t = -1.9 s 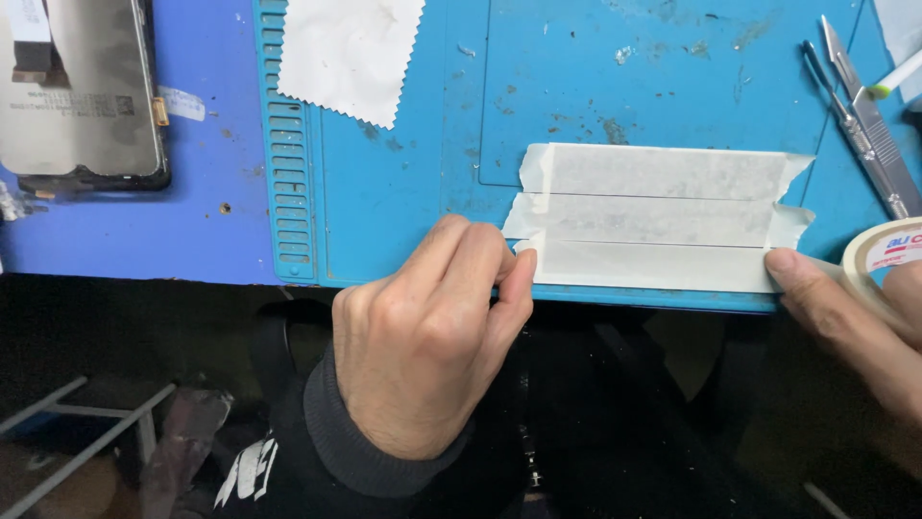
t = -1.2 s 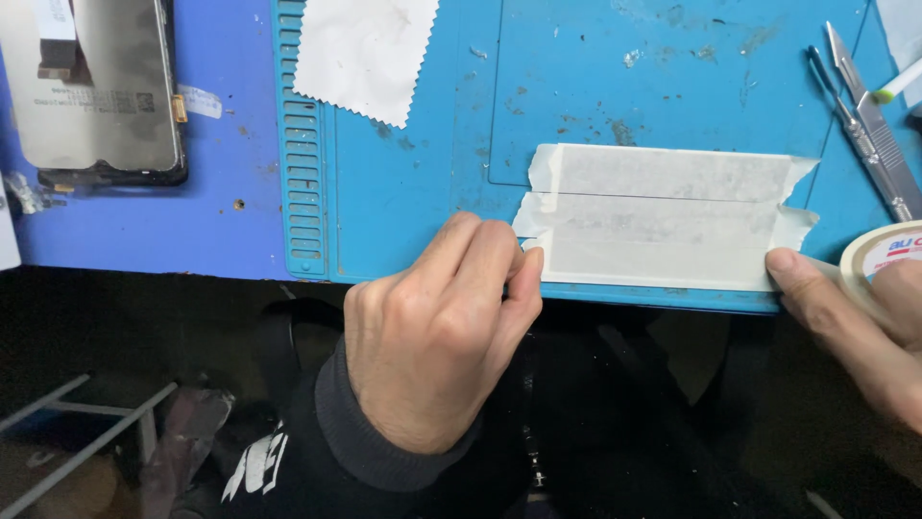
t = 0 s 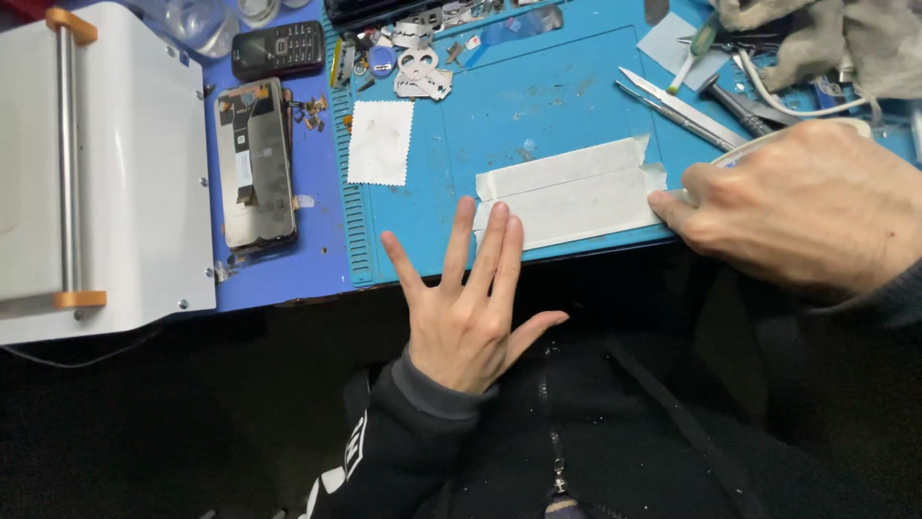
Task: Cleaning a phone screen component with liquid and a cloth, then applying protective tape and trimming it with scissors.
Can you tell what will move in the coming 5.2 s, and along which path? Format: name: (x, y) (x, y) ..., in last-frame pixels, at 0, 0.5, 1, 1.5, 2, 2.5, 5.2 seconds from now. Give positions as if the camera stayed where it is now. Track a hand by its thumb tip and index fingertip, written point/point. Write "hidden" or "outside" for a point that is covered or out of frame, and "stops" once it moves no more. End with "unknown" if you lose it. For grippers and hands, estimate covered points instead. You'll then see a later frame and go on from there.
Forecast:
screen panel covered in masking tape: (571, 195) (571, 195) (571, 195) (571, 195) (571, 195) (571, 195) (594, 174)
roll of masking tape: (792, 148) (825, 134) (794, 106) hidden hidden hidden hidden
left hand: (564, 320)/(513, 220) (625, 306)/(602, 197) (667, 301)/(628, 181) (668, 298)/(648, 168) (658, 298)/(647, 168) (626, 190)/(649, 169) (618, 226)/(572, 118)
right hand: (703, 216)/(683, 187) (702, 210)/(719, 183) (697, 201)/(712, 186) (704, 195)/(737, 185) (713, 175)/(739, 153) (691, 188)/(728, 182) unknown

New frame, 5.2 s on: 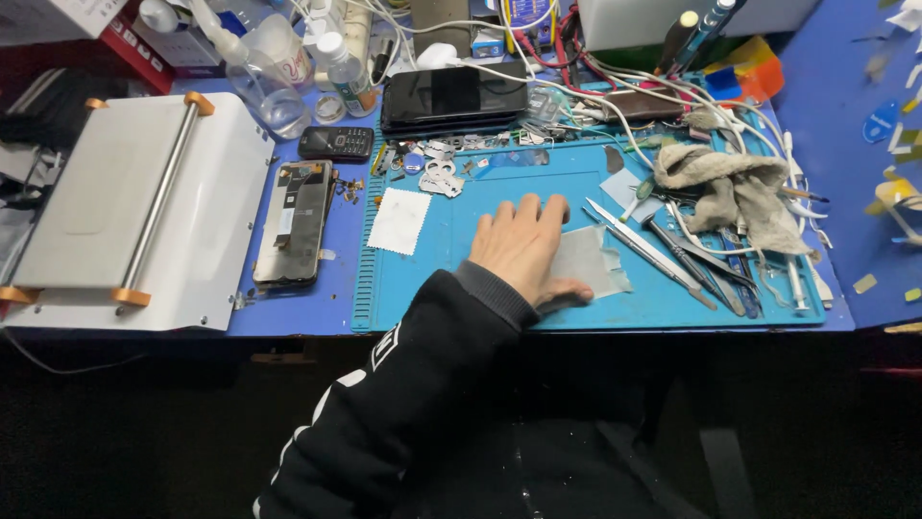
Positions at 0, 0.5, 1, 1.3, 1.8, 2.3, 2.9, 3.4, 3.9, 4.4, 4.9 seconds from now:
screen panel covered in masking tape: (571, 265) (532, 231) (441, 299) (451, 308) (441, 318) (436, 321) (454, 326) (473, 283) (482, 261) (488, 268) (489, 269)
small metal scissors: hidden hidden hidden hidden hidden (718, 162) (554, 288) (556, 289) (605, 256) (581, 259) (577, 259)
left hand: (587, 301)/(556, 220) (535, 215)/(523, 189) (439, 274)/(442, 251) (445, 287)/(448, 271) (449, 295)/(455, 281) (451, 297)/(451, 274) (471, 298)/(480, 283) (487, 249)/(509, 246) (501, 253)/(529, 237) (509, 263)/(531, 253) (509, 264)/(532, 246)

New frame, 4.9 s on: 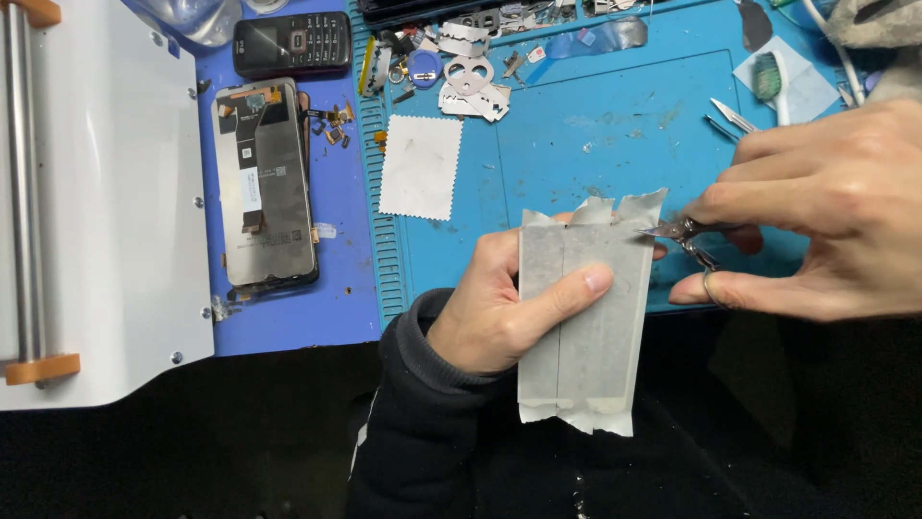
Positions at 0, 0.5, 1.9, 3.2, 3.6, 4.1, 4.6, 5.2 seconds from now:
screen panel covered in masking tape: (583, 316) (584, 314) (570, 321) (579, 328) (576, 323) (576, 324) (571, 328) (577, 339)
small metal scissors: (686, 235) (690, 233) (754, 198) (677, 239) (690, 229) (694, 234) (737, 259) (675, 253)
left hand: (602, 278)/(633, 239) (602, 280)/(627, 254) (593, 284)/(622, 255) (601, 292)/(619, 260) (595, 286)/(614, 264) (596, 291)/(620, 251) (592, 291)/(611, 263) (602, 309)/(616, 278)
right hand: (688, 296)/(681, 229) (691, 292)/(691, 228) (754, 276)/(756, 203) (695, 299)/(680, 230) (709, 279)/(685, 224) (727, 285)/(682, 198) (764, 324)/(719, 258) (705, 320)/(682, 244)

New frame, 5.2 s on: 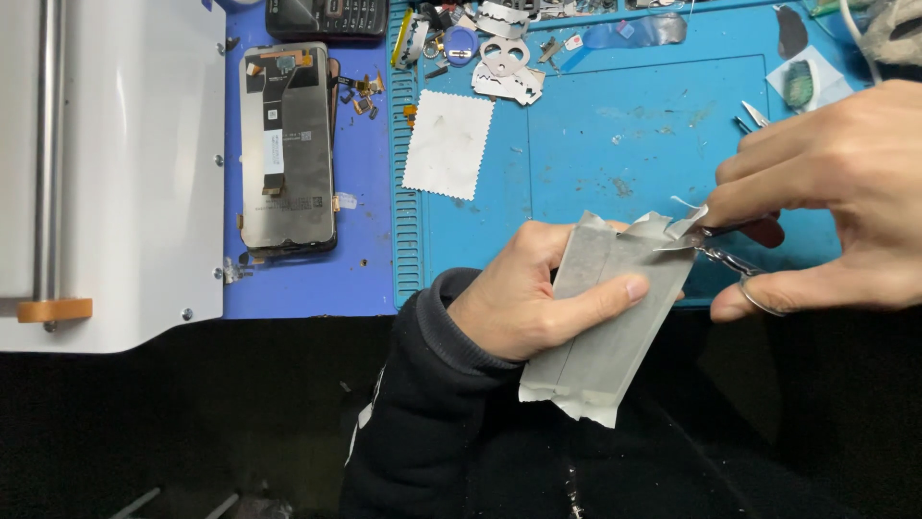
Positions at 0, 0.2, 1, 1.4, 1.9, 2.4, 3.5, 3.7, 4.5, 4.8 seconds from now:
small metal scissors: (706, 244) (706, 243) (724, 235) (740, 216) (716, 235) (694, 236) (699, 226) (705, 226) (694, 232) (693, 233)
right hand: (730, 313)/(713, 235) (733, 308)/(713, 235) (755, 284)/(692, 224) (772, 277)/(717, 198) (747, 295)/(713, 226) (715, 296)/(682, 222) (731, 284)/(681, 218) (739, 280)/(679, 221) (727, 296)/(683, 221) (725, 306)/(687, 227)

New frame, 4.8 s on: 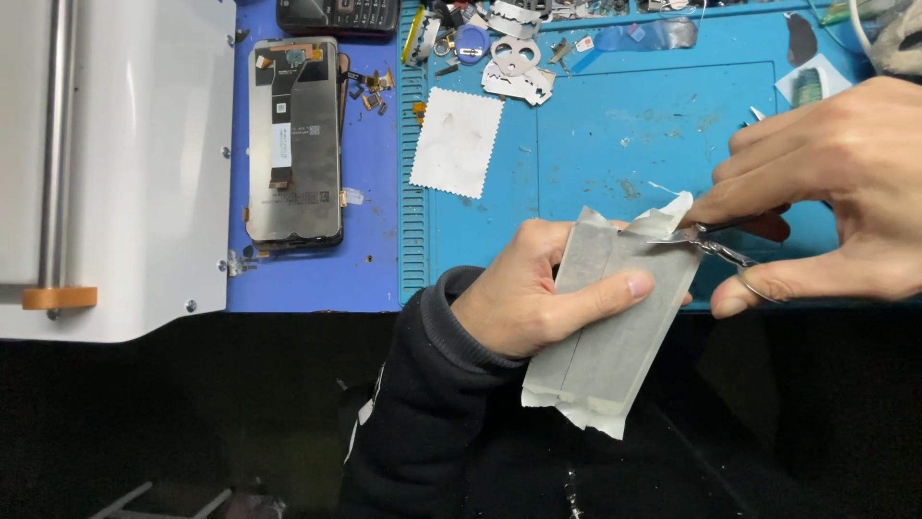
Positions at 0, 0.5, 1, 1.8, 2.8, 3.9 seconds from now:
left hand: (639, 288)/(664, 253) (636, 288)/(656, 259) (638, 290)/(653, 264) (641, 296)/(661, 270) stops
right hand: (730, 311)/(692, 232) (738, 301)/(694, 230) (736, 305)/(684, 231) (757, 292)/(708, 229) (739, 292)/(695, 224) (731, 305)/(671, 229)

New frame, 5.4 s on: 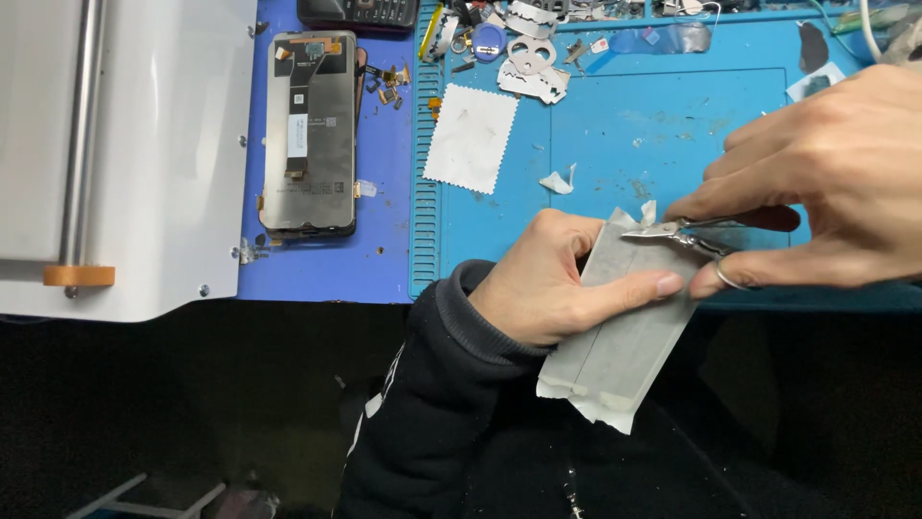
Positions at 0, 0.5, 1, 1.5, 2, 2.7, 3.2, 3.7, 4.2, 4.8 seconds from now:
screen panel covered in masking tape: (628, 320) (626, 323) (629, 324) (627, 327) (625, 326) (654, 311) (653, 323) (655, 319) (656, 297) (667, 251)
small metal scissors: (683, 234) (680, 234) (671, 235) (671, 239) (674, 235) (738, 213) (733, 224) (732, 214) (775, 146) (734, 235)
left hand: (666, 287)/(672, 270) (667, 293)/(675, 273) (667, 294)/(674, 277) (670, 299)/(684, 273) (668, 301)/(679, 281) (662, 281)/(686, 234) (665, 295)/(687, 245) (666, 291)/(693, 241) (665, 269)/(684, 218) (646, 232)/(646, 179)
right hand: (716, 290)/(678, 221) (719, 288)/(692, 225) (712, 293)/(672, 224) (701, 298)/(673, 223) (707, 289)/(671, 224) (758, 276)/(727, 217) (769, 287)/(731, 223) (764, 276)/(733, 219) (756, 224)/(729, 152) (753, 285)/(742, 221)

